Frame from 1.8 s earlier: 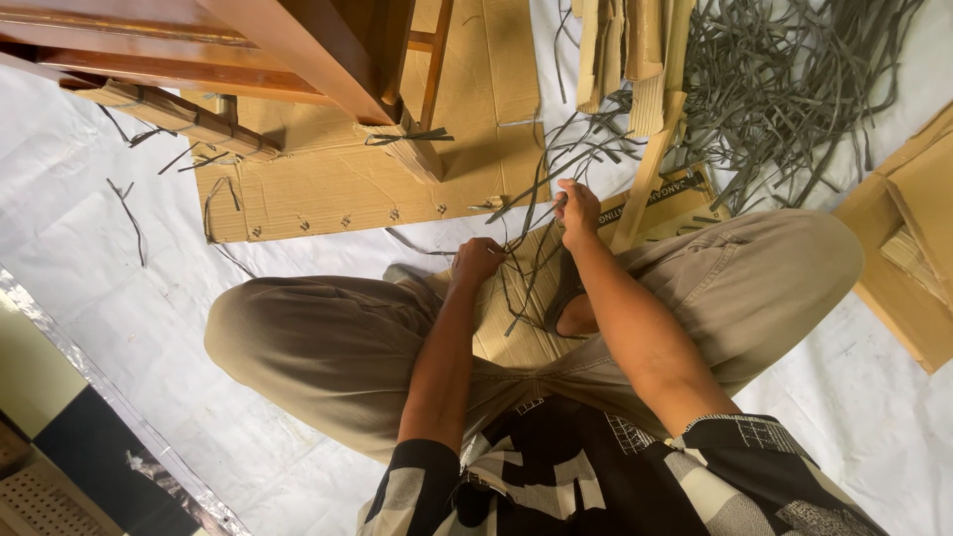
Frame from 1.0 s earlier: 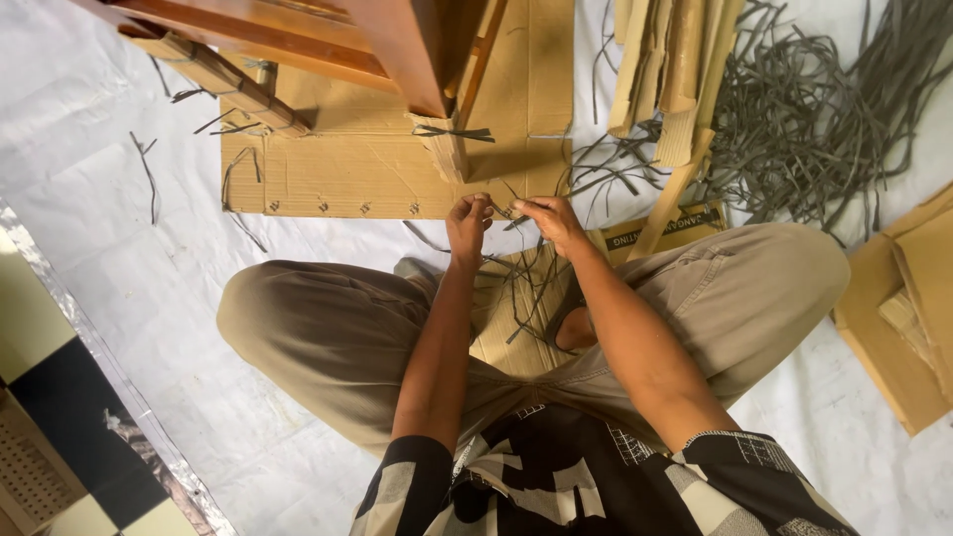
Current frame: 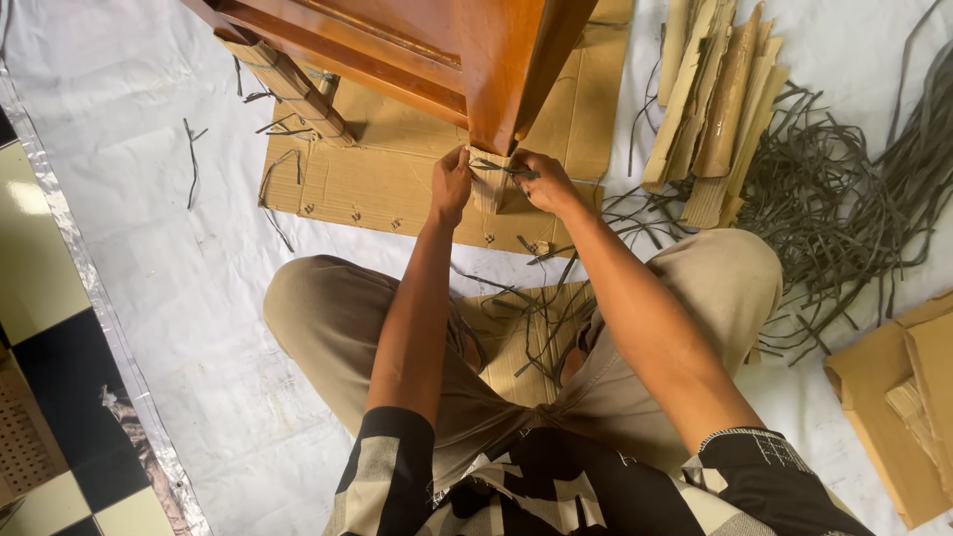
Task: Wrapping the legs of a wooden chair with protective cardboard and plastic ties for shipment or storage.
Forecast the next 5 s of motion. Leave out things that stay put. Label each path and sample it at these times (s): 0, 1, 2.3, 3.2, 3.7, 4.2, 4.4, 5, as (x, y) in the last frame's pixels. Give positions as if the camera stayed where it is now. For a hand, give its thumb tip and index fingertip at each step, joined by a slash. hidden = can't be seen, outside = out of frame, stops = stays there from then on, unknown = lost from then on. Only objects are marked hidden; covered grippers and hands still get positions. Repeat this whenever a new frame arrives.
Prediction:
short dark plastic tie: (514, 159) (497, 209) (502, 216) (505, 214) (500, 207) stops
left hand: (467, 148)/(477, 145) (489, 206)/(486, 207) (513, 230)/(509, 229) (500, 230)/(501, 219) (497, 213)/(492, 203) (473, 199)/(492, 197) (493, 202)/(498, 198) (502, 220)/(503, 201)
right hand: (508, 176)/(507, 170) (506, 220)/(504, 226) (505, 213)/(506, 201) (517, 216)/(502, 204) stops

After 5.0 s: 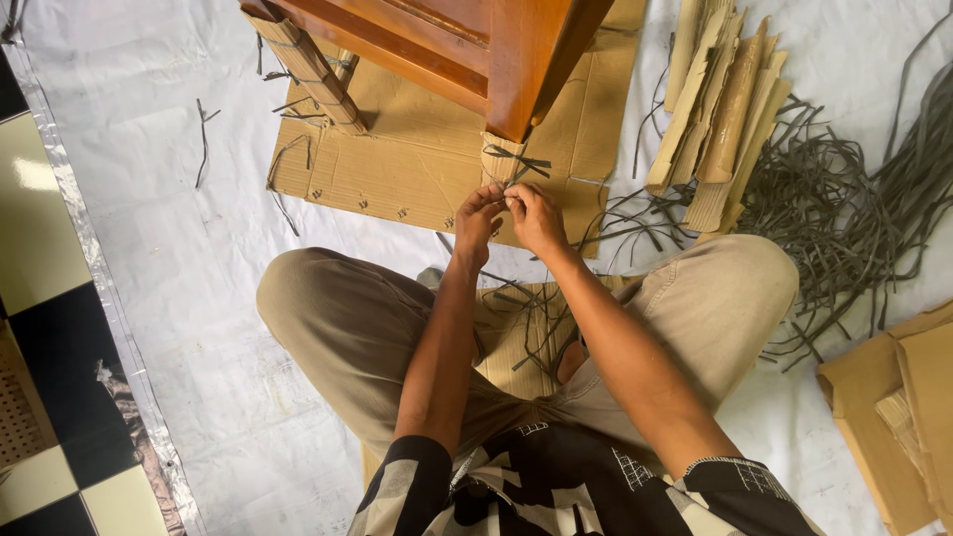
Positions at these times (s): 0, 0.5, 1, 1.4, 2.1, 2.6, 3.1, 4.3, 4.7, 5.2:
left hand: (498, 207)/(500, 188) (502, 194)/(500, 193) (490, 197)/(484, 197) (502, 207)/(499, 198) (484, 180)/(486, 187) (478, 171)/(481, 179) (494, 194)/(497, 192) (488, 182)/(490, 190) (489, 182)/(491, 188) (491, 191)/(493, 187)
right hand: (508, 199)/(504, 194) (508, 206)/(502, 198) (510, 205)/(504, 198) (511, 204)/(506, 196) (528, 182)/(517, 177) (536, 180)/(523, 177) (506, 188)/(499, 174) (499, 189)/(499, 188) stops

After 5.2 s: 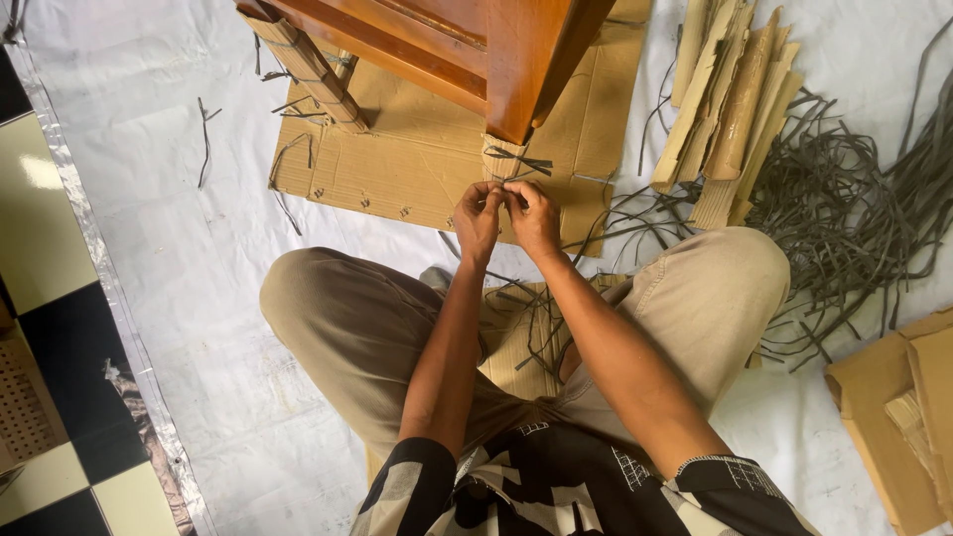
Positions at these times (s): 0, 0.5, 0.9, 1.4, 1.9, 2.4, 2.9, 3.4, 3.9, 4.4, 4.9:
short dark plastic tie: (502, 183) (502, 183) (505, 181) (507, 179) (522, 179) (515, 170) stops
short dark plastic tie: hidden hidden hidden hidden (532, 231) (532, 231) (527, 243) (518, 237) (512, 232) (599, 170) (523, 144)
left hand: (498, 192)/(500, 188) (497, 192)/(500, 185) (486, 181)/(488, 178) (483, 177)/(486, 176) (518, 177)/(510, 186) (518, 210)/(514, 215) (521, 242)/(515, 244) (516, 229)/(516, 234) (503, 219)/(496, 212) (470, 175)/(464, 166) (478, 167)/(483, 143)
right hand: (506, 193)/(504, 189) (506, 192)/(504, 187) (518, 190)/(520, 185) (529, 186)/(535, 189) (542, 203)/(546, 207) (558, 251)/(559, 245) (532, 252)/(529, 247) (513, 250)/(516, 243) (523, 243)/(524, 242) (603, 176)/(604, 188) (514, 147)/(514, 149)

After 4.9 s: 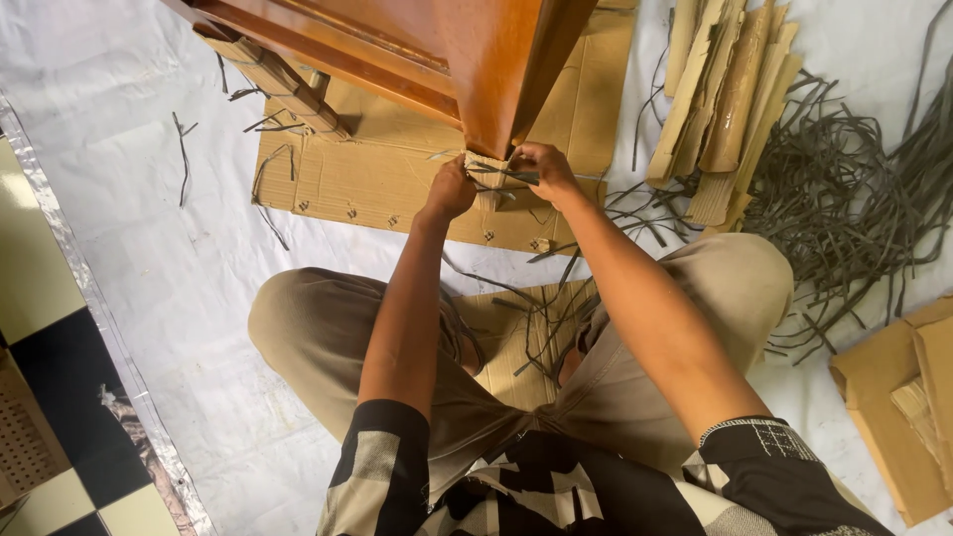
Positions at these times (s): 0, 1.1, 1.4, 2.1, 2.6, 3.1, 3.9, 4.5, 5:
short dark plastic tie: (511, 158) (495, 224) (496, 224) (497, 218) (496, 223) (493, 215) (495, 216) (496, 213) (492, 207)
left hand: (467, 179)/(471, 156) (493, 212)/(487, 212) (501, 215)/(497, 216) (506, 228)/(502, 229) (496, 233)/(493, 222) (486, 212)/(477, 204) (497, 225)/(496, 210) (479, 221)/(476, 217) (467, 207)/(467, 209)
right hand: (503, 159)/(502, 161) (511, 229)/(512, 229) (505, 237)/(504, 244) (497, 222)/(498, 215) (507, 226)/(498, 222) (501, 224)/(500, 224) (504, 225)/(500, 221) (522, 214)/(520, 213) (525, 210)/(527, 211)

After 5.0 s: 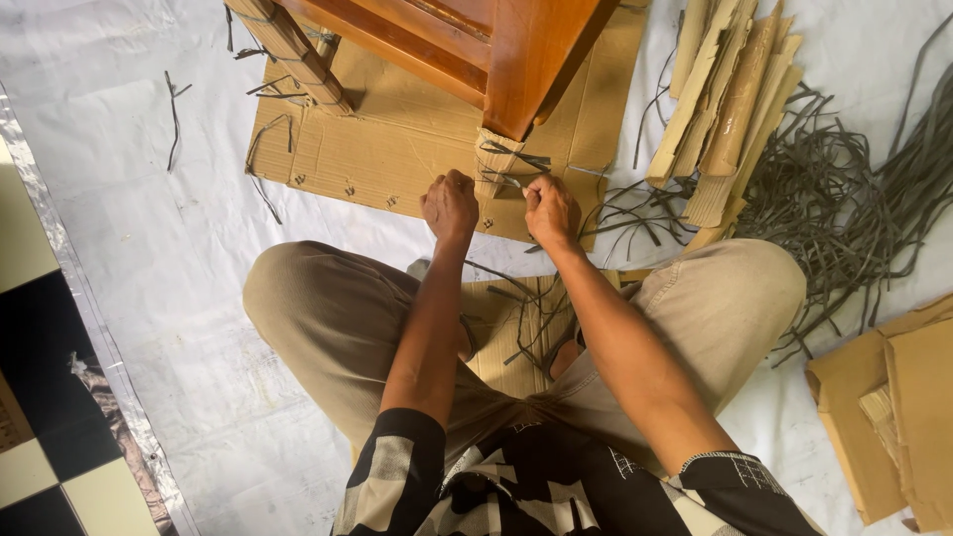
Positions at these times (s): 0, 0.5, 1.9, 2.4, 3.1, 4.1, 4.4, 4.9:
short dark plastic tie: (499, 185) (499, 182) (501, 212) (498, 216) (491, 187) stops
left hand: (470, 184)/(469, 186) (465, 180)/(466, 181) (506, 213)/(503, 211) (501, 222)/(502, 214) (490, 187)/(493, 193) (491, 186)/(497, 199) (489, 191)/(489, 190) (486, 192)/(488, 185)
right hand: (528, 191)/(530, 192) (530, 194)/(533, 196) (498, 193)/(500, 193) stops

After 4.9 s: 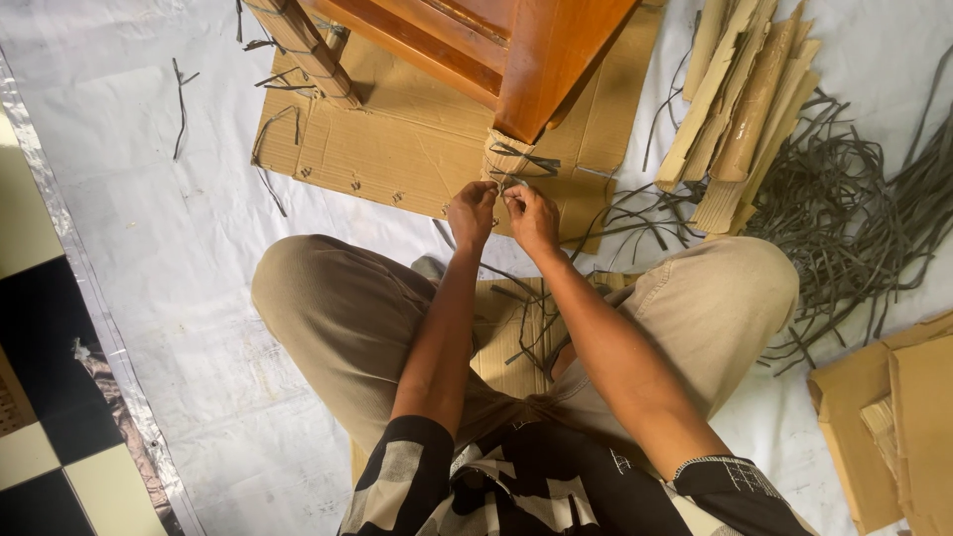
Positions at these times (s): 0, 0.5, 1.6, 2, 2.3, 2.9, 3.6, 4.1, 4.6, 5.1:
short dark plastic tie: (500, 191) (502, 192) (504, 192) (502, 191) (503, 187) (501, 187) (494, 171) stops
long dark plastic tie: (490, 268) (490, 268) (490, 268) (490, 268) (490, 268) (490, 268) (490, 268) (490, 268) (526, 243) (520, 228)
left hand: (493, 194)/(495, 187) (497, 187)/(500, 191) (506, 201)/(503, 188) (492, 196)/(491, 192) (482, 188)/(482, 188) (478, 189)/(476, 189) (500, 239)/(500, 236) (493, 242)/(498, 242) (493, 246)/(502, 225) (488, 221)/(489, 221)
right hand: (508, 200)/(505, 197) (509, 202)/(506, 196) (509, 202)/(503, 196) (513, 201)/(510, 196) (520, 192)/(521, 190) (522, 201)/(527, 201) (558, 242)/(555, 238) (524, 289)/(514, 279) (517, 261)/(516, 256) (546, 276)/(544, 275)

